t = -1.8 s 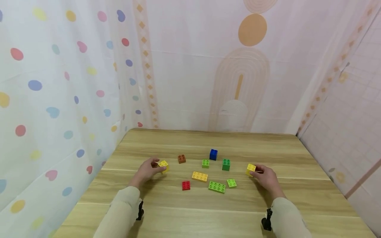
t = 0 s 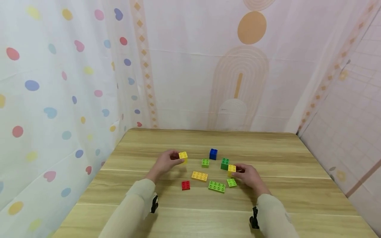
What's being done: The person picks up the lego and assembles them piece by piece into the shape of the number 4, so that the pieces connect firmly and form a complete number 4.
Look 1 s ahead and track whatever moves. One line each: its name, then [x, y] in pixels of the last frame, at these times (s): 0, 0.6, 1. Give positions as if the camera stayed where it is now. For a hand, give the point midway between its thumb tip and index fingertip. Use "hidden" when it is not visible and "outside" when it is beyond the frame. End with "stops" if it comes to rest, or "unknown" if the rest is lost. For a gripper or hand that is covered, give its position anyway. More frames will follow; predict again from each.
yellow square brick: [183, 157] [197, 157] [208, 159]
yellow square brick: [232, 171] [221, 170] [219, 171]
left hand: [175, 157] [189, 157] [199, 159]
right hand: [223, 169] [212, 169] [211, 170]

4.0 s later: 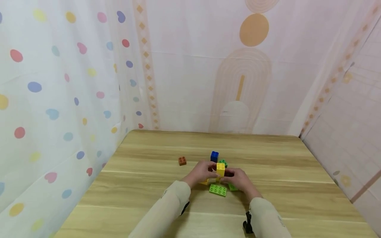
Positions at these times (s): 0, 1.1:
left hand: [211, 170] [190, 171]

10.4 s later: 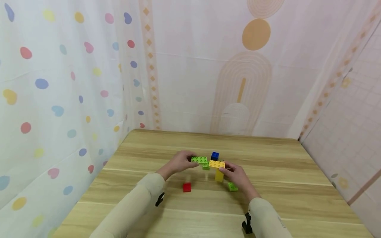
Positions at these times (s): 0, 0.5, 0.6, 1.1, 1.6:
long lime green plate: [199, 160] [205, 159] [206, 159] [210, 161] [210, 162]
left hand: [191, 161] [196, 159] [197, 159] [200, 162] [200, 162]

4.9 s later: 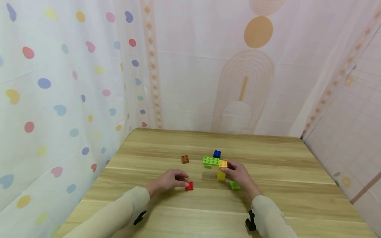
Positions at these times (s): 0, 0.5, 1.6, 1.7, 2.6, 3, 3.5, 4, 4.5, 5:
red square plate: [189, 186] [189, 186] [197, 172] [198, 170] [206, 166] [207, 166] [207, 167] [207, 166] [206, 167] hidden
left hand: [180, 180] [181, 185] [188, 170] [189, 168] [197, 163] [199, 161] [199, 158] [199, 158] [199, 159] [203, 159]

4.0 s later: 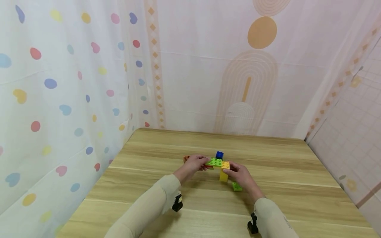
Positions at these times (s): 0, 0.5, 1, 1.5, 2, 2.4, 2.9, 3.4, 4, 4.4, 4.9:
small lime green square plate: [237, 187] [237, 187] [237, 187] [237, 187] [237, 187] [237, 187] [237, 187] [237, 187] [237, 186] [238, 184] [239, 171]
right hand: [214, 165] [213, 166] [213, 165] [214, 165] [214, 165] [214, 166] [230, 166] [229, 180] [227, 185] [228, 182] [229, 170]

